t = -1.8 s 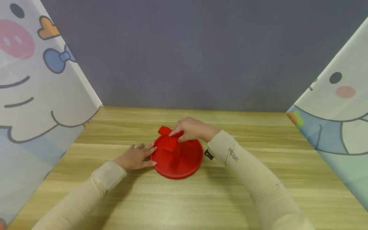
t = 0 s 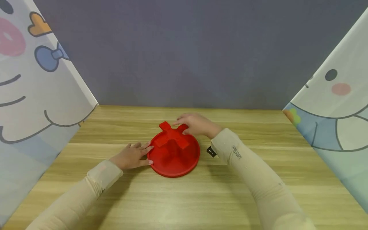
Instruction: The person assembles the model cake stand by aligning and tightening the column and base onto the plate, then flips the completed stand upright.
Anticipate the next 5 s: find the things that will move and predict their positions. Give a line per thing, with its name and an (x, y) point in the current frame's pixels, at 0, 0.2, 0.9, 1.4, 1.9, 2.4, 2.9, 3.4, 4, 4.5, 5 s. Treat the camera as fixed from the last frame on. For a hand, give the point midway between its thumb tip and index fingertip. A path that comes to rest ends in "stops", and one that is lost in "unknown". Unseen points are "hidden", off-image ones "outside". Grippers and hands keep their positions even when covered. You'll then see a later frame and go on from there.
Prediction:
right hand: (177, 130) (173, 135) (171, 136) (177, 134) (177, 135) (177, 135) (173, 129) (173, 129) (180, 121) (199, 121) (199, 134)

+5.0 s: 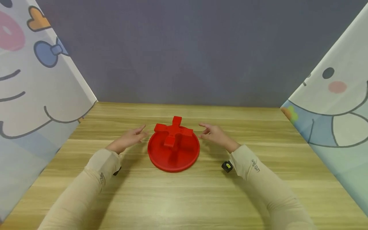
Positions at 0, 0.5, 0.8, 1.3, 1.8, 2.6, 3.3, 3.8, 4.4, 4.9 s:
red round plate: (174, 151) (174, 151) (174, 151) (174, 151) (174, 151) (173, 151) (173, 142) (175, 137) stops
red cross-shaped base with column: (174, 130) (174, 130) (174, 130) (174, 131) (174, 131) (174, 127) (174, 117) (175, 111) (173, 107) (174, 106)
left hand: (145, 129) (148, 141) (151, 144) (150, 143) (149, 145) (149, 148) (147, 137) (149, 133) (148, 132) (146, 131)
right hand: (199, 131) (197, 140) (197, 143) (196, 145) (195, 147) (197, 146) (199, 138) (204, 137) (202, 134) (200, 138)

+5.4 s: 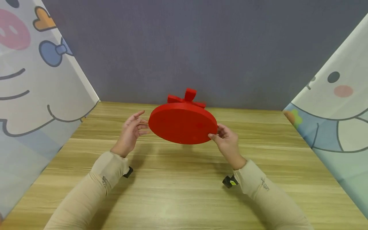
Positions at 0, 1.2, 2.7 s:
red cross-shaped base with column: (187, 100) hidden (177, 149)
left hand: (142, 115) (151, 117) (153, 119)
right hand: (210, 132) (211, 122) (204, 121)

